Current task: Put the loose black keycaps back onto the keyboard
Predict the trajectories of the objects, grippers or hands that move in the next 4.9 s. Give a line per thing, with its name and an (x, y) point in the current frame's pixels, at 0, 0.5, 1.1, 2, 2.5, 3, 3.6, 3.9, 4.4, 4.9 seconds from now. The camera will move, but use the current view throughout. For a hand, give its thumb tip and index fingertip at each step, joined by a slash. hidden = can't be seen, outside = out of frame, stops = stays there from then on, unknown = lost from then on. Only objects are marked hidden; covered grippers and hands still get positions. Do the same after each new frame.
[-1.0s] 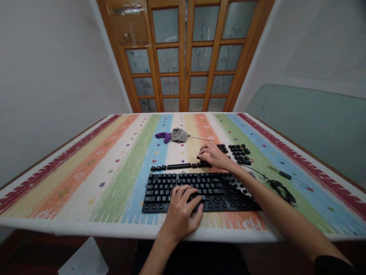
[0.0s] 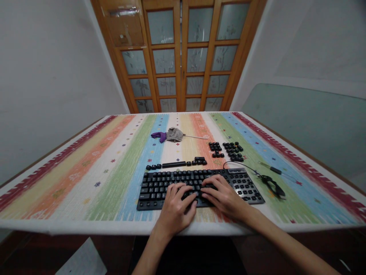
wide black Shift keycap: (200, 159) (200, 159) (200, 159) (199, 159) (199, 158) (206, 167) (212, 192) stops
left hand: (194, 201)/(198, 197) (195, 199)/(199, 195) (198, 194)/(202, 193) (199, 199)/(202, 196) (199, 199)/(202, 196) (198, 197)/(201, 192) (206, 197)/(209, 193) stops
right hand: (205, 194)/(201, 193) (205, 195)/(200, 193) (205, 193)/(202, 193) (204, 157)/(203, 158) (202, 157)/(203, 159) (214, 166)/(210, 168) (219, 193)/(213, 190) stops

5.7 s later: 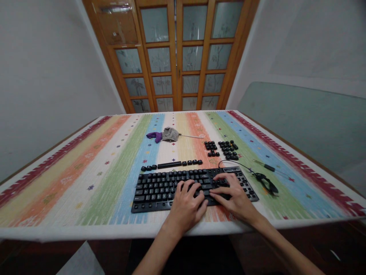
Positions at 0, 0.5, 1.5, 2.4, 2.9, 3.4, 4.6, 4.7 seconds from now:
wide black Shift keycap: (208, 193) (197, 196) stops
small black modifier keycap: (144, 169) (143, 169) (134, 187) (137, 206) (139, 203) (140, 202) hidden hidden
small black modifier keycap: (149, 168) (149, 168) (149, 168) (149, 168) (149, 168) (149, 168) (144, 170) (142, 178)
left hand: (206, 201)/(206, 195) (151, 165)/(154, 162) (128, 191)/(131, 187) (129, 210)/(137, 206) (131, 212)/(138, 208) (133, 211)/(139, 209) (133, 212)/(137, 200) (133, 211)/(137, 200)
right hand: (212, 192)/(210, 193) (215, 191)/(210, 190) (198, 192)/(194, 192) (165, 206)/(162, 206) (141, 216)/(136, 209) (141, 216)/(138, 211) (146, 171)/(145, 170) (144, 183)/(143, 181)

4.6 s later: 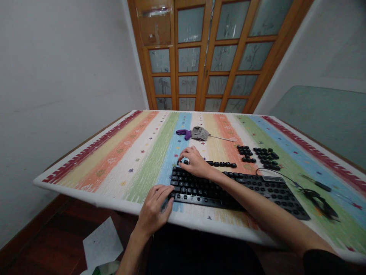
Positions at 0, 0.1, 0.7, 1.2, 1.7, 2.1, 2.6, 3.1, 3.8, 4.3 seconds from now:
small black modifier keycap: (178, 163) (179, 170) (178, 193) (178, 192) (179, 193) (179, 193) stops
small black modifier keycap: (187, 162) (187, 162) (187, 162) (187, 162) (187, 162) (187, 162) (187, 162) (187, 162) (186, 161) (186, 188)
left hand: (170, 199)/(175, 189) (170, 198)/(175, 188) (174, 197)/(178, 193) stops
right hand: (180, 164)/(179, 163) (180, 174)/(179, 173) (179, 198)/(178, 195) (180, 196)/(178, 196) (180, 197)/(178, 194) (180, 197)/(177, 194) (179, 196)/(179, 197) (183, 185)/(182, 184) (185, 162)/(185, 161) (188, 192)/(185, 190)

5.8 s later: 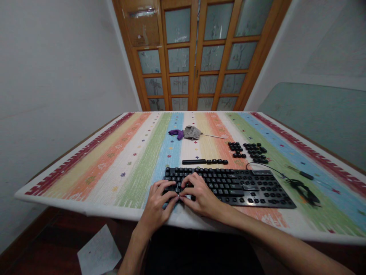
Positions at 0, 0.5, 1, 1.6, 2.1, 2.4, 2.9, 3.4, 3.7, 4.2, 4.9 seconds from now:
long black spacebar keycap: (194, 162) (192, 162) (194, 160) (196, 197) stops
left hand: (175, 196)/(178, 198) (175, 198)/(177, 193) (173, 196)/(177, 191) (188, 199)/(191, 194) (188, 200)/(190, 196) (187, 199)/(189, 195) (186, 199)/(190, 195) stops
right hand: (181, 197)/(180, 199) (192, 164)/(190, 164) (197, 160)/(193, 160) (208, 198)/(203, 196) (208, 200)/(204, 198) (206, 201)/(202, 198) (213, 200)/(207, 198) (214, 200)/(207, 198) (215, 200)/(207, 198) (214, 201)/(206, 199) (212, 203)/(207, 200)

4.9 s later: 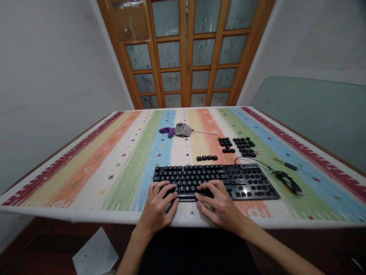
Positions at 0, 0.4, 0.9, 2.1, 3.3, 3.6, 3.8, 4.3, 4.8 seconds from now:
small black modifier keycap: (199, 158) (199, 158) (198, 158) (210, 194) (210, 195) (210, 195) (210, 195) hidden hidden
left hand: (175, 198)/(179, 197) (186, 201)/(192, 196) (191, 204)/(197, 200) (207, 199)/(210, 193) (206, 200)/(210, 196) (206, 199)/(210, 197) (206, 199)/(209, 197) (206, 199)/(212, 192) (206, 202)/(212, 194)
right hand: (201, 201)/(195, 198) (204, 160)/(201, 160) (200, 158)/(196, 159) (214, 198)/(209, 197) (214, 199)/(211, 200) (214, 199)/(211, 199) (214, 198)/(212, 200) (214, 164)/(211, 166) (205, 158)/(202, 159)

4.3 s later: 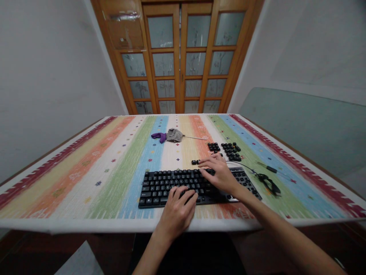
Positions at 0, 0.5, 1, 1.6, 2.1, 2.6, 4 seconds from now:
small black modifier keycap: (194, 162) (192, 161) (204, 187) (203, 196) (204, 196) (204, 198) hidden
small black modifier keycap: (199, 162) (199, 162) (199, 162) (199, 162) (199, 162) (199, 162) (204, 169)
left hand: (194, 203)/(199, 196) (194, 206)/(200, 198) (196, 204)/(200, 197) (201, 200)/(204, 196) (201, 201)/(204, 198) (202, 203)/(205, 200) (201, 205)/(207, 199)
right hand: (201, 168)/(199, 170) (195, 162)/(192, 163) (206, 190)/(205, 189) (207, 200)/(204, 199) (211, 200)/(205, 200) (209, 200)/(207, 202) (207, 170)/(205, 170)

